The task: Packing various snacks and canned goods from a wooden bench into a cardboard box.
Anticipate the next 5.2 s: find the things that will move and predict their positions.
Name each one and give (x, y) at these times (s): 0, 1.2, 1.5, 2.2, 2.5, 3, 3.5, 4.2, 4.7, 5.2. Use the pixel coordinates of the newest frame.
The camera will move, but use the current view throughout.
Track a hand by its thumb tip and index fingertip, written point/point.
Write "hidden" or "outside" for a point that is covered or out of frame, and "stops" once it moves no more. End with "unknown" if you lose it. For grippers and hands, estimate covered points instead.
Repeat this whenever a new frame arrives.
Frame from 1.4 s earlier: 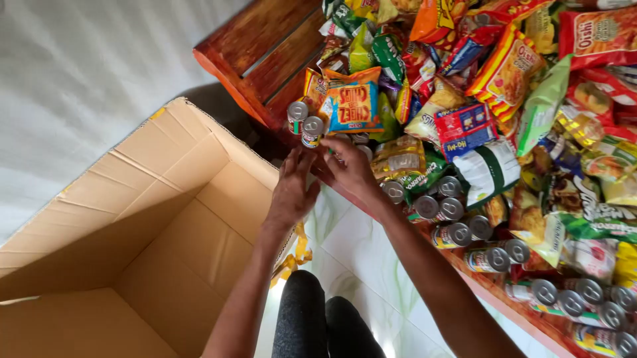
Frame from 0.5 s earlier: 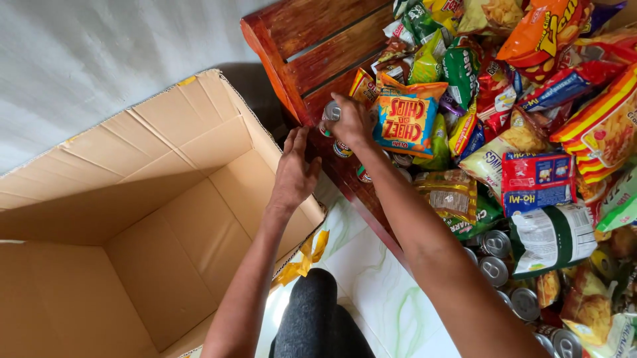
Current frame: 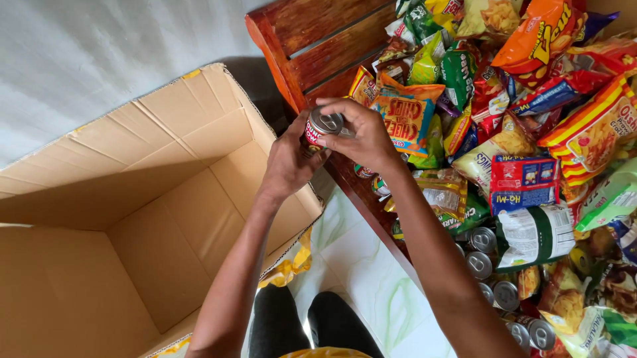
red-label sardine can: (322, 126) (224, 128) (233, 133) (254, 151) (254, 148) (259, 147) (253, 148) stops
green and yellow label sardine can: (348, 138) (348, 138) (348, 138) (348, 138) (348, 138) (348, 138) (348, 138) (357, 137) (364, 136) (412, 121)
left hand: (326, 153)/(308, 108) (219, 137)/(198, 110) (228, 140)/(214, 121) (247, 154)/(239, 140) (248, 152)/(240, 136) (253, 156)/(246, 140) (236, 149)/(223, 136) (361, 137)/(363, 107) (375, 144)/(371, 109) (415, 134)/(415, 79)
right hand: (321, 143)/(321, 112) (227, 139)/(230, 109) (234, 141)/(238, 120) (254, 154)/(258, 141) (251, 150)/(257, 138) (255, 149)/(259, 138) (241, 149)/(246, 142) (373, 125)/(378, 94) (378, 146)/(389, 119) (427, 132)/(429, 109)

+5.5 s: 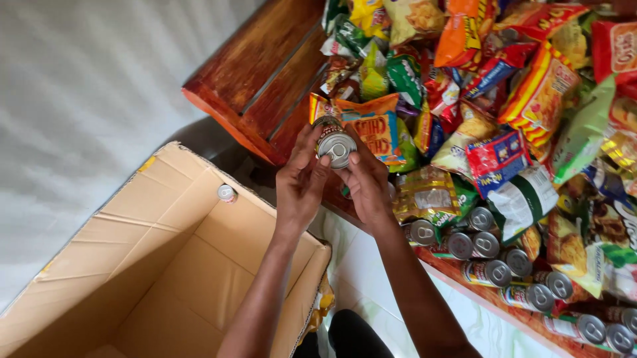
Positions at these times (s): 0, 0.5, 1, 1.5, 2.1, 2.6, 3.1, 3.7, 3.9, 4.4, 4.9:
green and yellow label sardine can: (334, 143) (201, 170) (188, 215) (208, 219) (210, 209) stops
blue and orange Cheez Chips bag: (371, 130) (371, 130) (371, 130) (371, 130) (371, 130) (371, 130) (371, 130) (371, 130) (371, 130) (371, 130) (356, 133)
left hand: (328, 160)/(321, 132) (185, 185)/(168, 167) (172, 221)/(166, 212) (199, 224)/(194, 219) (208, 217)/(200, 211) (204, 213)/(193, 212) (196, 171)/(179, 147) (367, 197)/(362, 164) (366, 203)/(362, 172) (365, 194)/(364, 169) (371, 185)/(368, 158)
right hand: (356, 155)/(350, 127) (206, 172)/(198, 161) (187, 212)/(185, 201) (209, 217)/(209, 210) (211, 215)/(211, 205) (213, 216)/(223, 207) (210, 173)/(202, 145) (400, 179)/(413, 156) (392, 196)/(401, 172) (363, 211)/(380, 174) (373, 195)/(377, 166)

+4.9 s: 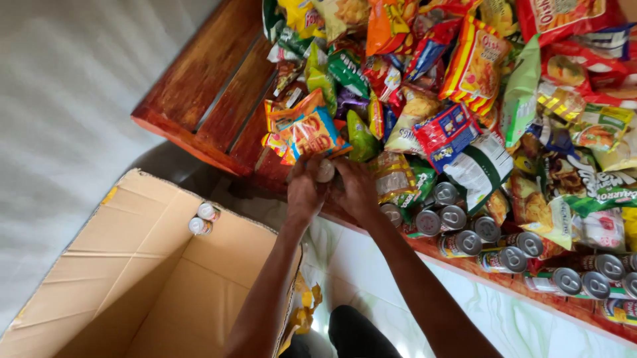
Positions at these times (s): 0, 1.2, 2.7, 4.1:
red sardine can with green stripe: (323, 170) (308, 139) (159, 256) (185, 242)
blue and orange Cheez Chips bag: (314, 131) (450, 5) hidden hidden
left hand: (329, 178)/(321, 153) (316, 153)/(301, 123) (151, 267)/(143, 259) (172, 254)/(170, 250)
right hand: (334, 187)/(332, 159) (349, 105)/(355, 72) (161, 266)/(146, 247) (183, 254)/(179, 245)

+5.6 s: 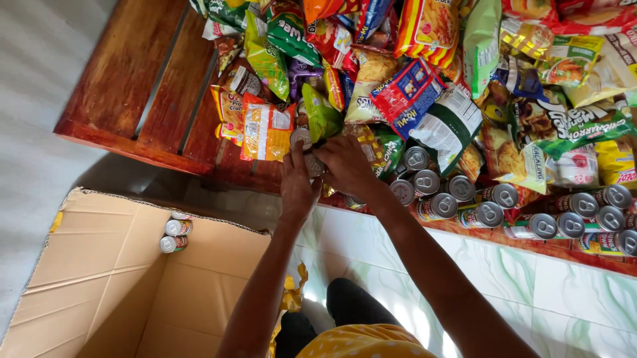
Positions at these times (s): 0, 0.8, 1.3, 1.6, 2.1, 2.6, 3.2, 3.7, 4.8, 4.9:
red sardine can with green stripe and yellow patch: (313, 165) (302, 137) (274, 134) (194, 143) (83, 237) (166, 258) (194, 229) (195, 216) stops
left hand: (319, 177)/(298, 138) (308, 147)/(280, 115) (273, 162)/(241, 126) (185, 165)/(168, 142) (68, 261)/(59, 246) (156, 266)/(153, 260) (188, 238)/(184, 234) (197, 230)/(187, 220) (154, 162)/(122, 132) (225, 151)/(201, 116)
right hand: (326, 176)/(315, 153) (309, 138)/(307, 118) (264, 145)/(268, 104) (181, 173)/(189, 130) (74, 247)/(68, 225) (161, 258)/(161, 249) (196, 230)/(196, 220) (201, 228)/(200, 213) (179, 141)/(160, 109) (248, 125)/(238, 93)

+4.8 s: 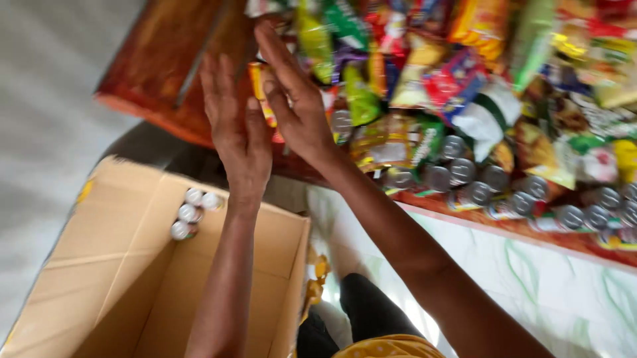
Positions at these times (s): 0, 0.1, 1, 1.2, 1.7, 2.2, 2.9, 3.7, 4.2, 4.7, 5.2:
green-label sardine can: (340, 124) (341, 122) (354, 89) (417, 61) (430, 53) (217, 90) (149, 219) (200, 213) (198, 211) (201, 214) (205, 218)
left hand: (250, 98)/(223, 61) (315, 97)/(300, 54) (379, 95)/(369, 56) (446, 70)/(445, 13) (455, 56)/(429, 15) (227, 117)/(163, 79) (153, 228)/(118, 223) (199, 218)/(190, 215) (205, 219)/(203, 217) (163, 212)/(159, 206) (268, 91)/(261, 58)
right hand: (267, 83)/(264, 40) (336, 73)/(343, 33) (390, 108)/(395, 62) (403, 90)/(428, 52) (429, 67)/(447, 42) (224, 109)/(219, 78) (158, 231)/(146, 209) (203, 220)/(200, 203) (200, 218)/(194, 210) (208, 195)/(203, 193) (286, 94)/(297, 40)

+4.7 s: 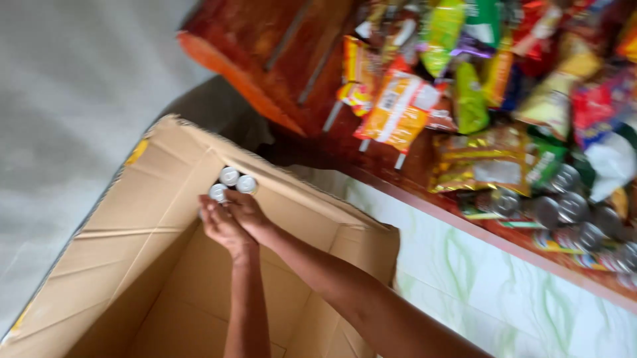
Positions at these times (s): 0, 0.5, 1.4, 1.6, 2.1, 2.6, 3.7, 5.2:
green-label sardine can: (490, 203) (490, 203) (490, 203) (481, 217) (499, 206) (489, 195) (614, 136) (212, 231)
left hand: (212, 202)/(204, 194) (477, 85)/(475, 37) (492, 229)/(522, 191) (483, 226)/(524, 191) (511, 226)/(533, 197) (498, 217)/(517, 181) outside (208, 238)/(192, 231)
right hand: (256, 189)/(251, 186) (491, 95)/(535, 19) (524, 215)/(540, 192) (525, 213)/(540, 194) (512, 226)/(536, 192) (512, 223)/(556, 183) (603, 163)/outside (215, 240)/(204, 218)

